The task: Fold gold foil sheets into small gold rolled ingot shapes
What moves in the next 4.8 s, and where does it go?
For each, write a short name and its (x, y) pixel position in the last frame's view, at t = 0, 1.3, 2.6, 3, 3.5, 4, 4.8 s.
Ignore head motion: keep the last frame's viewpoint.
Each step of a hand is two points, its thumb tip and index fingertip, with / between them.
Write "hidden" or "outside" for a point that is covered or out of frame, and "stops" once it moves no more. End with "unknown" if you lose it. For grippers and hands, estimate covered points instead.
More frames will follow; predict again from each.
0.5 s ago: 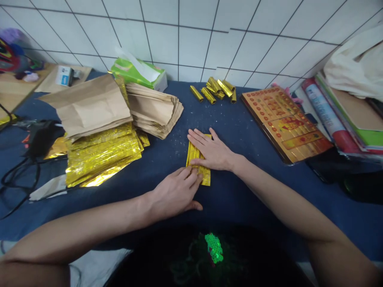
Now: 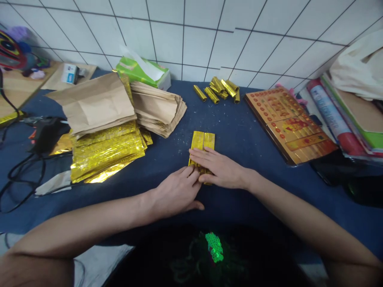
left hand: (203, 209)/(202, 180) (200, 201)/(202, 177) (204, 202)/(203, 179) (204, 201)/(206, 172) (202, 202)/(203, 178) (203, 196)/(205, 172) (200, 176)/(206, 174)
right hand: (197, 184)/(187, 159) (195, 158)/(189, 140) (207, 136)/(210, 138) (208, 136)/(211, 138) (192, 182)/(185, 154) (212, 154)/(203, 144) (214, 174)/(209, 176)

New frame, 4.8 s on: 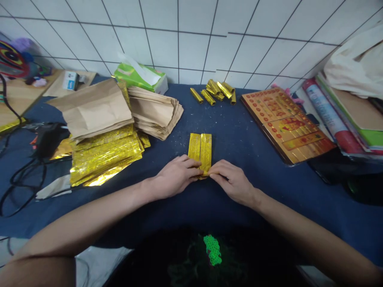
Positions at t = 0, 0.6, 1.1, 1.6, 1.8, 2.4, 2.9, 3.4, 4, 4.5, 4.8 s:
left hand: (198, 177)/(204, 175) (199, 179)/(204, 176) (197, 171)/(202, 170) (195, 169)/(196, 170) (194, 169)/(195, 166) (192, 170)/(194, 161) (191, 170)/(193, 161) (189, 168)/(193, 162) (197, 201)/(203, 173) stops
right hand: (211, 174)/(207, 176) (209, 178)/(203, 179) (209, 169)/(203, 170) (210, 168)/(206, 167) (209, 167)/(206, 167) (208, 167)/(206, 167) (208, 167)/(206, 162) (208, 168)/(210, 175) (210, 173)/(209, 174) (213, 175)/(212, 170) (209, 166)/(210, 164)

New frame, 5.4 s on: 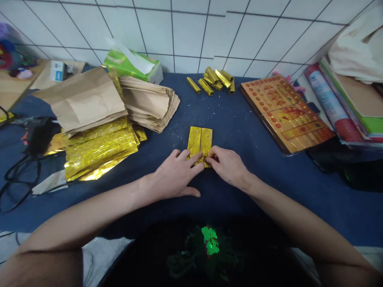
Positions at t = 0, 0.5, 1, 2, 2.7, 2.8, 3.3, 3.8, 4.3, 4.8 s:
folded gold foil sheet: (200, 147) (199, 146) (199, 145) (187, 147) (182, 149) (181, 149) (181, 152) (181, 152) (184, 157) (189, 157)
left hand: (200, 194)/(200, 165) (199, 194)/(201, 166) (197, 194)/(203, 164) (194, 203)/(194, 167) (197, 206)/(199, 168) (197, 207)/(200, 169) (203, 209)/(204, 167) (204, 209)/(204, 168) (207, 210)/(208, 168) (199, 163)/(201, 154)
right hand: (209, 158)/(210, 161) (212, 157)/(209, 153) (208, 185)/(204, 165) (211, 167)/(204, 157) (196, 184)/(193, 161) (199, 181)/(196, 160) (204, 162)/(197, 154) (204, 156)/(199, 146) (199, 154)/(197, 141) (199, 161)/(196, 141)

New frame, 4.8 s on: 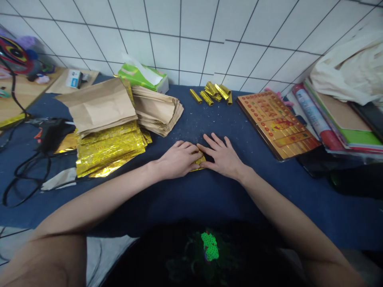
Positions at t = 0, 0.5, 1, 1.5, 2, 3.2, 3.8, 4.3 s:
folded gold foil sheet: (190, 160) (193, 162) (188, 167) (199, 164) (199, 164) (196, 161) stops
left hand: (199, 166)/(201, 157) (199, 163)/(200, 155) (189, 159)/(191, 153) (186, 167)/(190, 155) (183, 168)/(191, 154) (191, 176)/(191, 174) (190, 173)/(189, 173) (192, 172)/(191, 171)
right hand: (199, 164)/(197, 145) (200, 167)/(200, 143) (204, 176)/(197, 159) (206, 160)/(202, 149) (210, 164)/(204, 152) (208, 172)/(206, 174) (208, 171)/(209, 174) (207, 168)/(210, 174)

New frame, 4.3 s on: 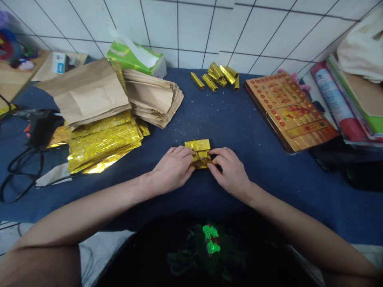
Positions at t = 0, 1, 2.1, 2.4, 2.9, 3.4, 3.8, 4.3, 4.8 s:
left hand: (193, 167)/(192, 165) (196, 166)/(206, 153) (189, 167)/(205, 161) (194, 168)/(205, 159) (202, 185)/(206, 161) (198, 193)/(212, 168) (198, 194)/(209, 170) (198, 194)/(210, 170) (194, 202)/(208, 174)
right hand: (210, 163)/(212, 168) (210, 161)/(213, 165) (210, 157)/(214, 161) (209, 155)/(215, 158) (212, 150)/(214, 155) (214, 151)/(215, 153) (213, 151)/(215, 154) (214, 152)/(212, 156) (209, 167)/(204, 157)

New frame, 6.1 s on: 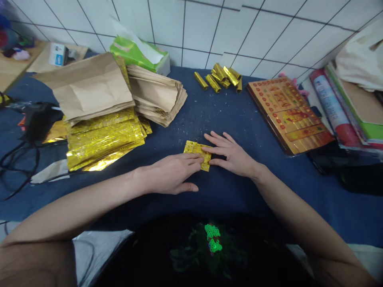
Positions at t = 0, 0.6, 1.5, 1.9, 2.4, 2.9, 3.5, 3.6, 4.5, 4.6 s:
left hand: (199, 189)/(204, 169) (197, 196)/(207, 169) (197, 199)/(210, 170) (200, 198)/(211, 169) (199, 199)/(211, 170) (200, 197)/(211, 170) (194, 156)/(202, 152) (193, 157)/(202, 152) (199, 168)/(198, 147) (198, 169)/(190, 149)
right hand: (210, 162)/(201, 149) (209, 167)/(206, 145) (203, 146)/(204, 127) (204, 159)/(206, 131) (202, 141)/(208, 124) (203, 147)/(209, 124) (202, 154)/(206, 126) (201, 161)/(205, 130) (204, 157)/(199, 145) (203, 159)/(199, 147)

